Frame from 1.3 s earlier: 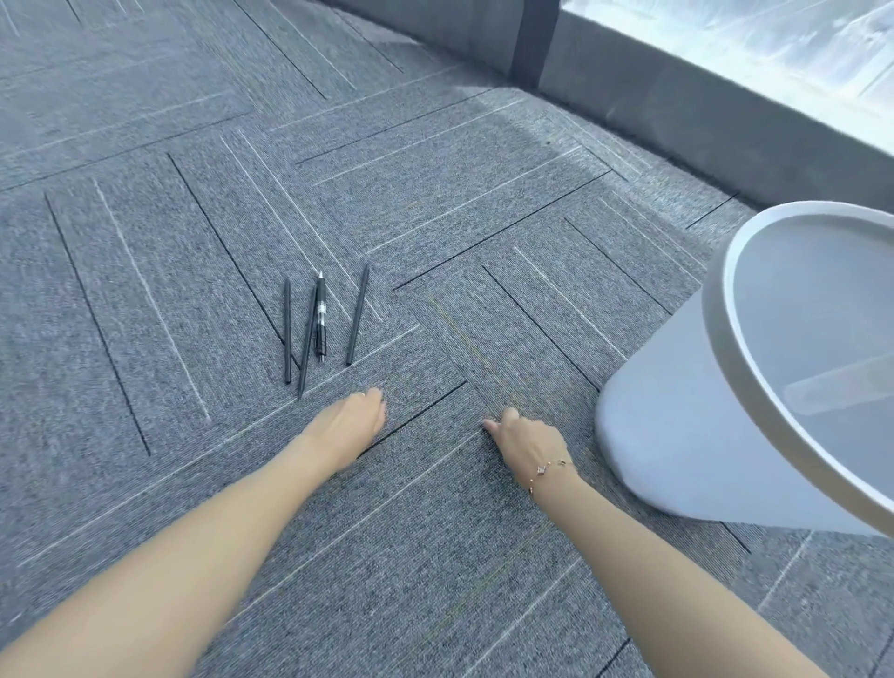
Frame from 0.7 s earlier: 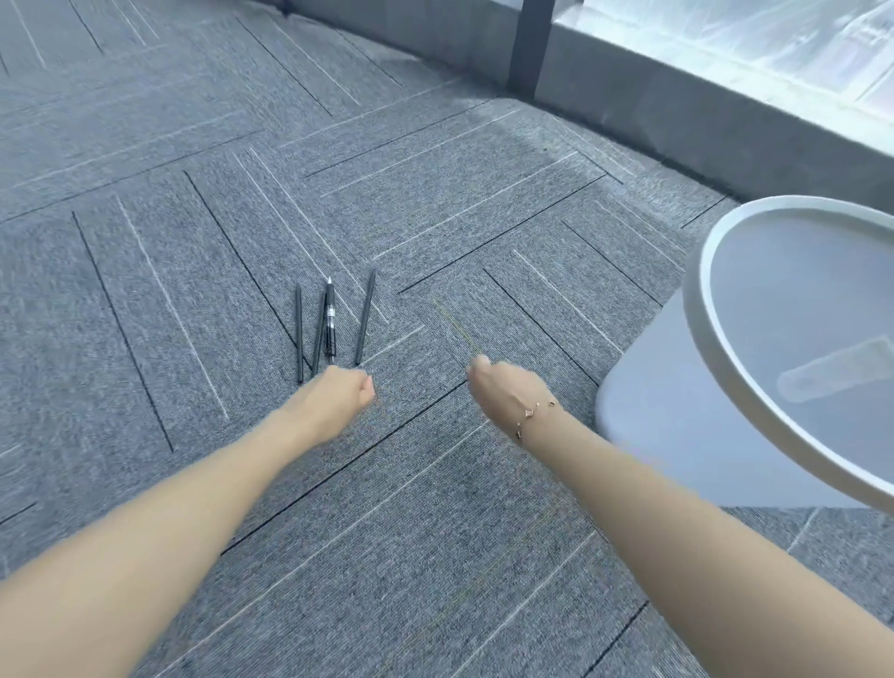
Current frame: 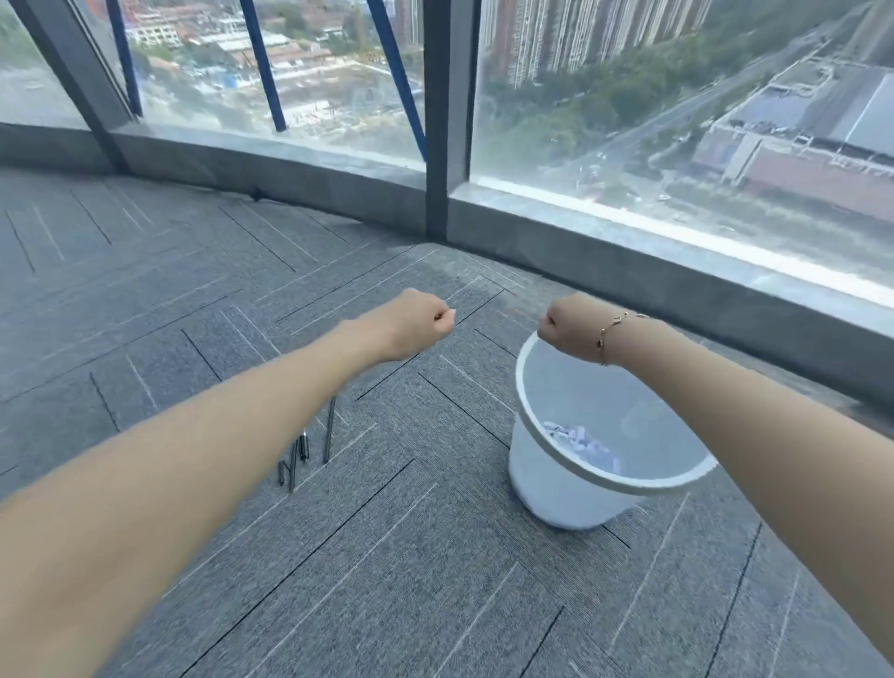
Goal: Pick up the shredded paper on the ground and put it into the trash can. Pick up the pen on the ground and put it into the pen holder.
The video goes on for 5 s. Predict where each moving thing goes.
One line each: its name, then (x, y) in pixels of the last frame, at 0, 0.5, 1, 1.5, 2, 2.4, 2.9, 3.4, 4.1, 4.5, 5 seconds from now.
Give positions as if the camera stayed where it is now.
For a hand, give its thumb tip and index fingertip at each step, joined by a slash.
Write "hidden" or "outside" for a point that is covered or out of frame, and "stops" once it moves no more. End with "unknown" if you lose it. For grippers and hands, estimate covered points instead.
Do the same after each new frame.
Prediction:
two dark pencils: (288, 464) (288, 464) (288, 464) (288, 464) (288, 464) (288, 464) (288, 464) (288, 464) (272, 441) (271, 433) (246, 467)
black click pen and pencil: (317, 433) (317, 433) (317, 433) (317, 433) (317, 433) (317, 433) (317, 433) (317, 433) (317, 425) (318, 427) (313, 453)
left hand: (451, 308)/(425, 329) (591, 369)/(569, 393) (601, 394)/(591, 396) (605, 361)/(585, 372) (590, 365)/(571, 371) (531, 371)/(530, 353) (281, 430)/(286, 391) (262, 469)/(250, 463) (287, 460)/(274, 459) (281, 460)/(273, 457) (264, 484)/(251, 471)
right hand: (546, 313)/(566, 330) (670, 363)/(690, 384) (667, 364)/(682, 386) (651, 350)/(686, 373) (650, 381)/(649, 379) (616, 383)/(630, 370) (413, 342)/(404, 316) (347, 432)/(359, 430) (301, 435)/(334, 417) (307, 438)/(335, 417) (329, 457)/(340, 438)

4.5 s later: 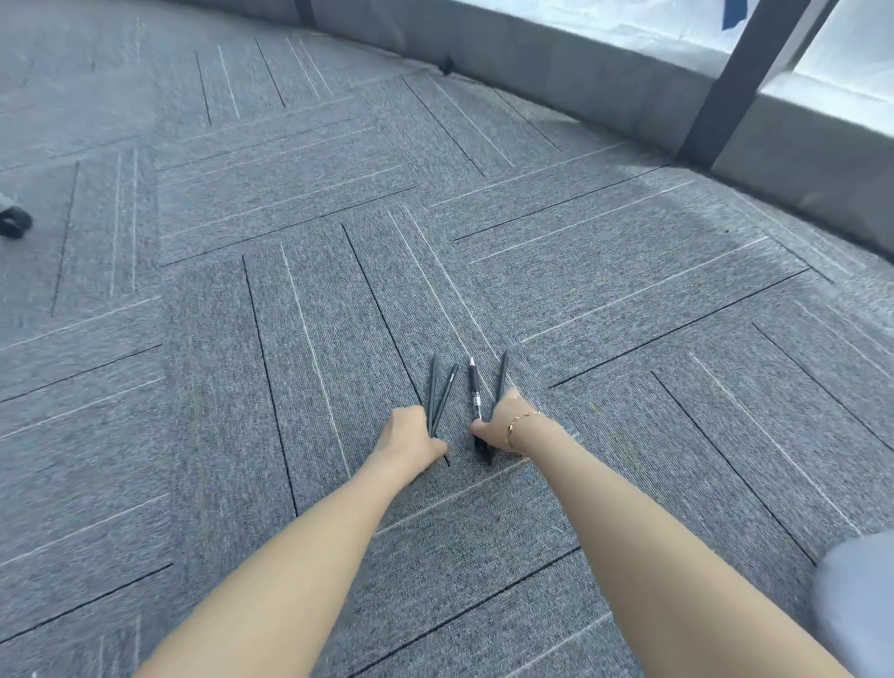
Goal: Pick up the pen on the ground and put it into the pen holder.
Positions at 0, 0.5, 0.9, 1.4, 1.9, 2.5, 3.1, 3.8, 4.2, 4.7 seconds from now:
two dark pencils: (436, 408) (395, 445) (392, 453) (388, 486) hidden hidden hidden hidden hidden hidden
black click pen and pencil: (489, 408) (478, 445) (476, 439) (549, 484) hidden hidden hidden hidden hidden hidden
left hand: (437, 445)/(430, 440) (413, 474)/(395, 443) (408, 453)/(397, 471) (403, 478)/(398, 519) unknown
right hand: (474, 423)/(512, 399) (501, 462)/(516, 435) (495, 445)/(501, 430) (532, 464)/(555, 483) unknown

